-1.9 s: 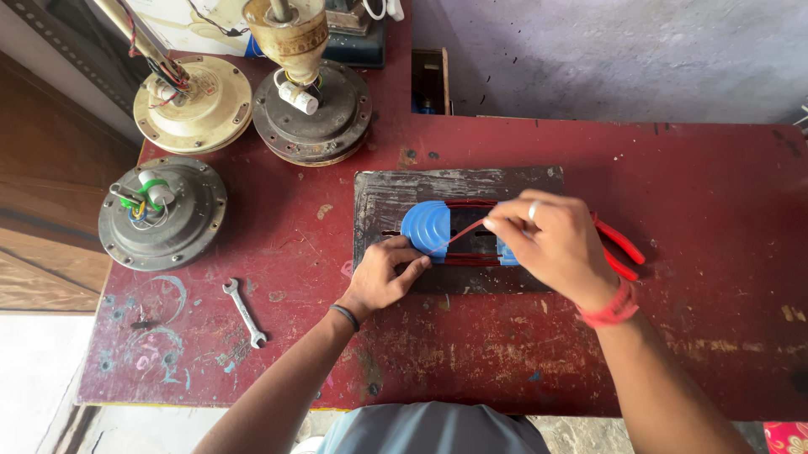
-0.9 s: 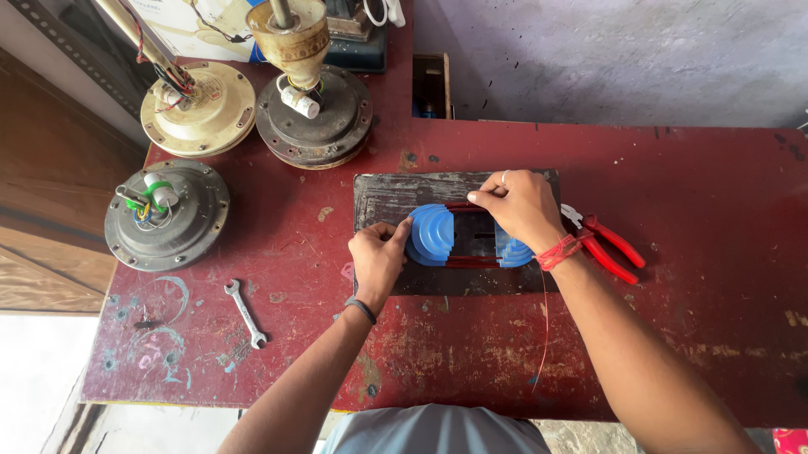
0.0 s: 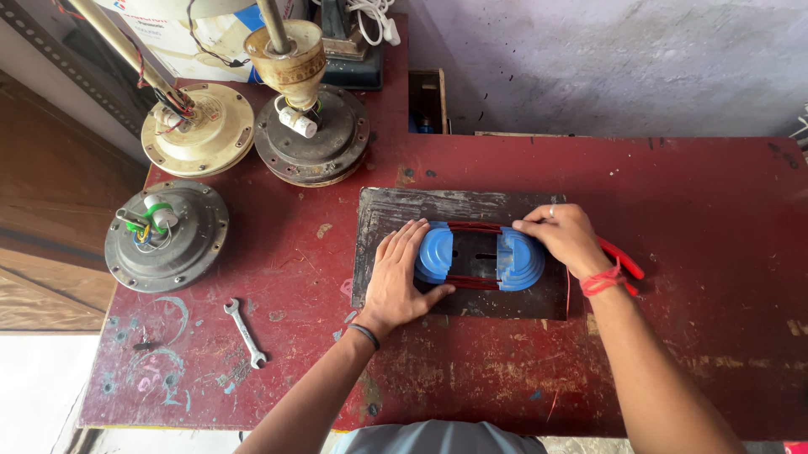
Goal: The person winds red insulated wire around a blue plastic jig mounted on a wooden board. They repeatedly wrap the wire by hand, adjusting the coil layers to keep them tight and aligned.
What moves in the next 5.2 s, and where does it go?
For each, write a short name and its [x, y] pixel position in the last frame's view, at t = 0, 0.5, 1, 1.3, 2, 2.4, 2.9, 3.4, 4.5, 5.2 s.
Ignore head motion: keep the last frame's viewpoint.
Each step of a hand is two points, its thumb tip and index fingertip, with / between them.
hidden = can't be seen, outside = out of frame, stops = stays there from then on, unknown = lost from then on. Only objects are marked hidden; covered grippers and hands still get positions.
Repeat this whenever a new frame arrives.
red insulated wire: [480, 227] [478, 226] [478, 226] [474, 278] [471, 279] [470, 279] [469, 278] [468, 287] [465, 224] [471, 224]
left hand: [452, 289]/[425, 223] [455, 284]/[426, 222] [449, 288]/[428, 223] [445, 285]/[423, 228] [411, 292]/[417, 280] [416, 294]/[438, 280] [417, 304]/[417, 299] [432, 289]/[419, 293] [421, 264]/[420, 274] [414, 242]/[405, 264]
right hand: [517, 225]/[521, 225] [546, 260]/[549, 244] [539, 267]/[542, 258] [524, 286]/[530, 273] [451, 308]/[461, 285] [419, 316]/[416, 291] [440, 315]/[427, 302] [506, 306]/[497, 305] [452, 200]/[457, 196] [464, 214]/[483, 210]

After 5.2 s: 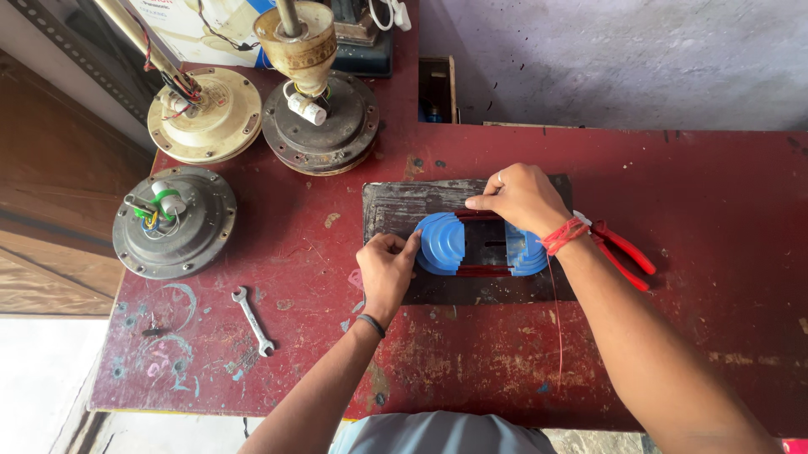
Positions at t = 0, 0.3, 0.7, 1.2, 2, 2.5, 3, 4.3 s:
red insulated wire: [477, 216] [479, 217] [484, 216] [483, 218] [478, 271] [476, 273] [471, 277] [479, 225]
left hand: [419, 233]/[409, 255] [418, 230]/[409, 250] [414, 242]/[405, 242] [454, 279]/[429, 213] [420, 278]/[421, 240] [432, 296]/[456, 279] [443, 280]/[429, 283] [413, 256]/[411, 246]
right hand: [470, 205]/[489, 202] [476, 211]/[491, 210] [515, 212]/[522, 210] [554, 246]/[551, 238] [473, 298]/[490, 273] [409, 334]/[424, 291] [467, 312]/[460, 289] [463, 213]/[470, 208]

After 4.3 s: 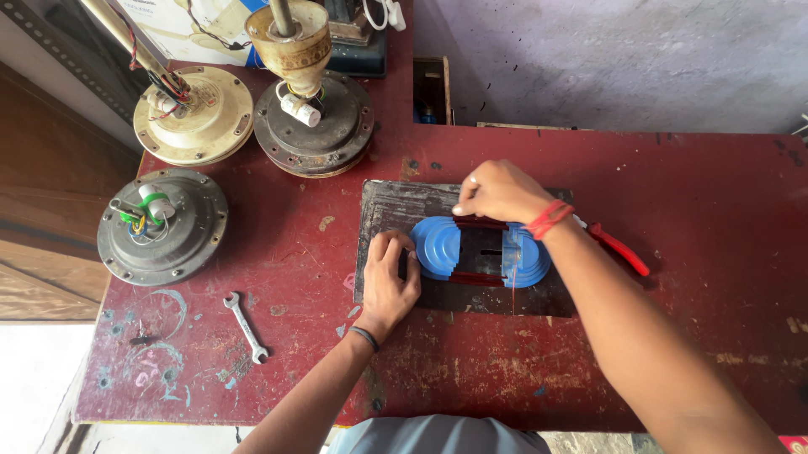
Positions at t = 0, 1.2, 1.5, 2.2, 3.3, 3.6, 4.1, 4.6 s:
blue plastic winding jig on dark wooden board: [475, 250] [475, 248] [473, 248] [474, 245] [473, 248] [461, 242] stops
red insulated wire: [477, 224] [481, 221] [478, 223] [473, 274] [474, 276] [454, 285] [457, 258] [446, 267]
left hand: [411, 256]/[410, 246] [454, 277]/[423, 221] [454, 279]/[422, 226] [420, 289]/[437, 277] [438, 287]/[443, 280] [420, 267]/[416, 266] [417, 255]/[407, 215] [404, 240]/[397, 217]
right hand: [461, 212]/[467, 208] [545, 239]/[539, 233] [542, 273]/[543, 261] [467, 302]/[486, 274] [430, 324]/[437, 289] [486, 324]/[478, 327] [492, 265]/[491, 270] [431, 178]/[434, 174]

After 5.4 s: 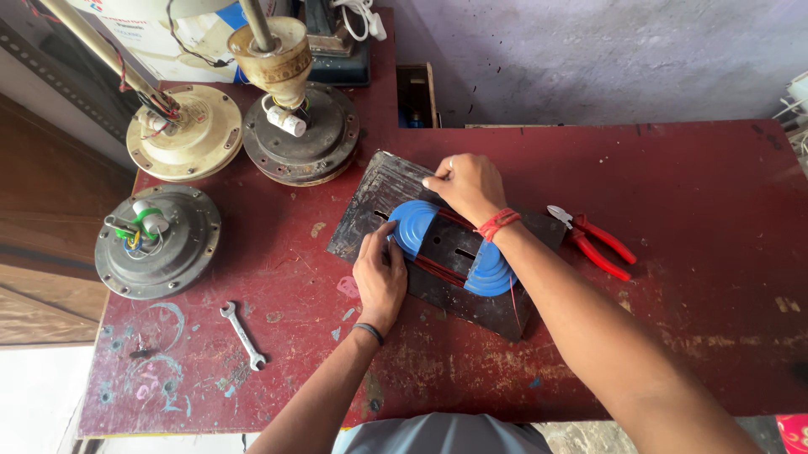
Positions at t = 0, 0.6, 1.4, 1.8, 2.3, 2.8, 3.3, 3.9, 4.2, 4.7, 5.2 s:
red insulated wire: [454, 219] [467, 221] [457, 214] [452, 215] [454, 214] [453, 215] [455, 268] stops
left hand: [392, 240]/[393, 222] [393, 245]/[393, 221] [404, 259]/[406, 214] [429, 275]/[407, 207] [432, 273]/[411, 212] [432, 271]/[411, 211] [389, 269]/[382, 262] [392, 276]/[387, 270] [398, 285]/[423, 268] [421, 292]/[436, 276] [413, 276]/[408, 275]
right hand: [428, 182]/[439, 180] [515, 233]/[515, 228] [495, 201]/[496, 196] [494, 208]/[495, 205] [509, 215]/[511, 214] [535, 249]/[539, 244] [510, 275]/[517, 257] [440, 307]/[469, 271] [415, 313]/[448, 268] [404, 333]/[420, 293] [399, 343]/[414, 285]

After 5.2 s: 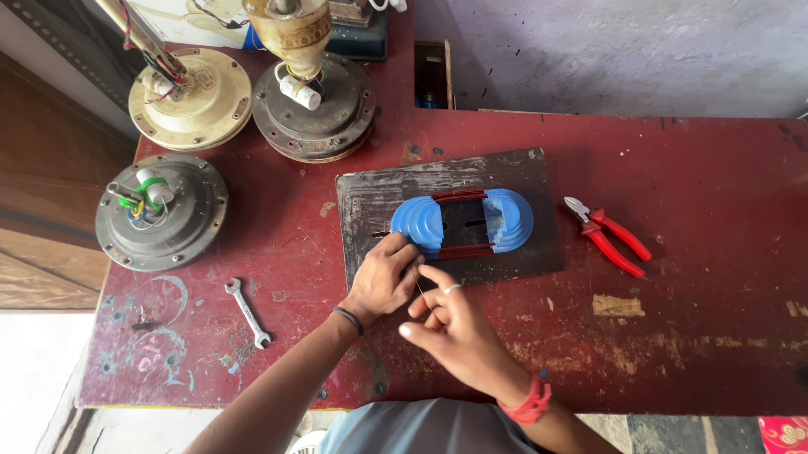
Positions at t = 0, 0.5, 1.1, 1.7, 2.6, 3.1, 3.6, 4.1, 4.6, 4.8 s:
red insulated wire: [460, 253] [441, 277] [450, 217] [454, 198] [456, 197] [461, 196] [459, 194] [468, 195] stops
left hand: [420, 262]/[414, 261] [409, 255]/[403, 259] [399, 240]/[394, 245] [393, 228]/[390, 228] [416, 196]/[410, 192] [458, 193]/[444, 184] [442, 187]/[452, 178] [457, 211]/[456, 195] [465, 195]/[457, 206] [464, 196]/[459, 203]
right hand: [405, 330]/[420, 271] [474, 307]/[467, 311] [466, 216]/[466, 213] [450, 157]/[463, 153] [515, 187]/[519, 189] stops

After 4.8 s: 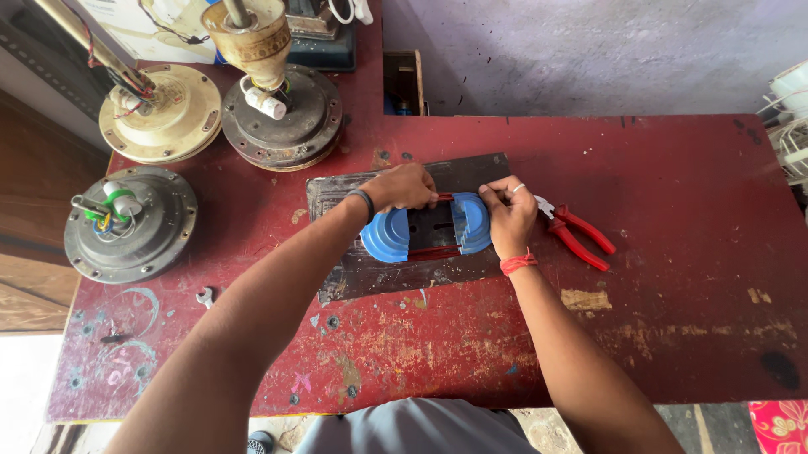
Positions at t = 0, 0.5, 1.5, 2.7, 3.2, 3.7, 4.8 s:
red insulated wire: [442, 198] [439, 198] [426, 198] [429, 253] [427, 252] [424, 259] [416, 200]
left hand: [434, 198]/[430, 204] [428, 200]/[426, 196] [398, 268]/[381, 192] [378, 270]/[386, 254] [394, 281]/[400, 266] [392, 271]/[384, 274] [372, 248]/[374, 258]
right hand: [484, 186]/[487, 190] [484, 186]/[485, 191] [495, 206]/[493, 200] [409, 288]/[435, 251] [376, 320]/[394, 275] [491, 270]/[478, 284] [410, 170]/[422, 161]

